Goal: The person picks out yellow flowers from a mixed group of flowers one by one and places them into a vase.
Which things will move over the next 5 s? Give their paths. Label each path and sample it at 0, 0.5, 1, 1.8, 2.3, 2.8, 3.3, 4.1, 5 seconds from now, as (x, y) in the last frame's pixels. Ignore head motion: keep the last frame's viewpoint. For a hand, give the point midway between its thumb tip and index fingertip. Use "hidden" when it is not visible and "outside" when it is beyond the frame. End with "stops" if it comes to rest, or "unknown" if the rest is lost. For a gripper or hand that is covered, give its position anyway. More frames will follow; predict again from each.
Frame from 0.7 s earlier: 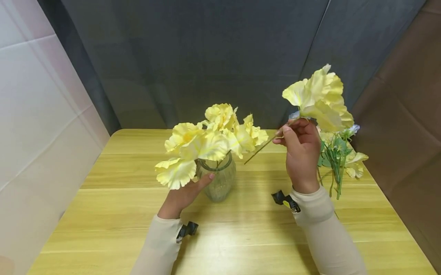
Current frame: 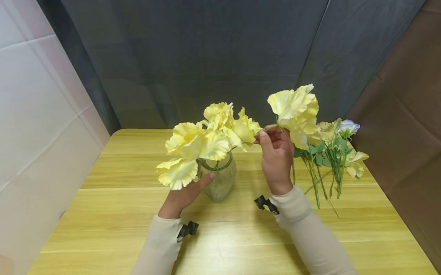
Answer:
yellow flower: (296, 112) (255, 119) (249, 122) stops
pale blue rose: (349, 128) (349, 128) (349, 128) (349, 128) (349, 128) (351, 121) (350, 98) (300, 115) (272, 130)
right hand: (252, 130) (226, 143) (222, 148) (297, 153) (334, 169) (334, 167) (328, 154) (298, 166) (288, 169)

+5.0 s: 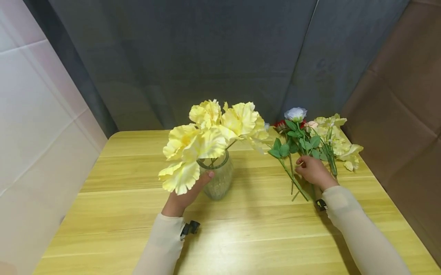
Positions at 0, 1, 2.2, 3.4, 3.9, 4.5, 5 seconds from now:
green sprig with small white blossoms: (329, 151) (329, 151) (309, 127) (287, 153) stops
yellow flower: (347, 151) (347, 151) (347, 151) (346, 147) (350, 141) (369, 120) (381, 107)
right hand: (286, 166) (326, 171) (303, 153) (318, 161) (320, 157) (335, 142) (344, 130)

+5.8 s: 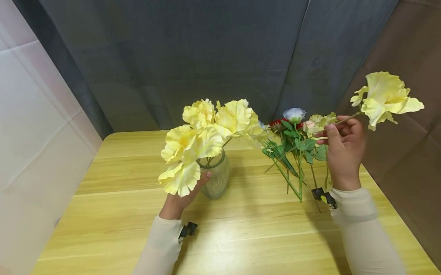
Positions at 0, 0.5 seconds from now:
right hand: (321, 122) (309, 120)

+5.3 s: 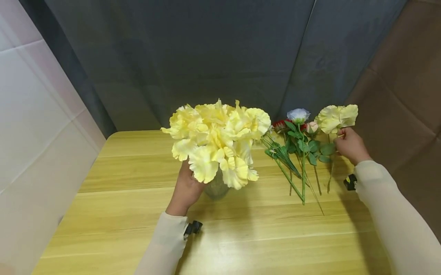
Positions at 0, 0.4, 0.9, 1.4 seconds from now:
yellow flower: (336, 118) (334, 107) (339, 92) hidden
right hand: (324, 136) (319, 129) (305, 120) unknown

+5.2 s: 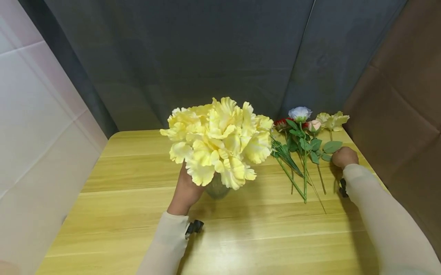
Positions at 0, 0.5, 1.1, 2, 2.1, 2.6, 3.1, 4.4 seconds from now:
yellow flower: (332, 121) (335, 106) (338, 84) (342, 87) (342, 88) (371, 96) (410, 106) (341, 125)

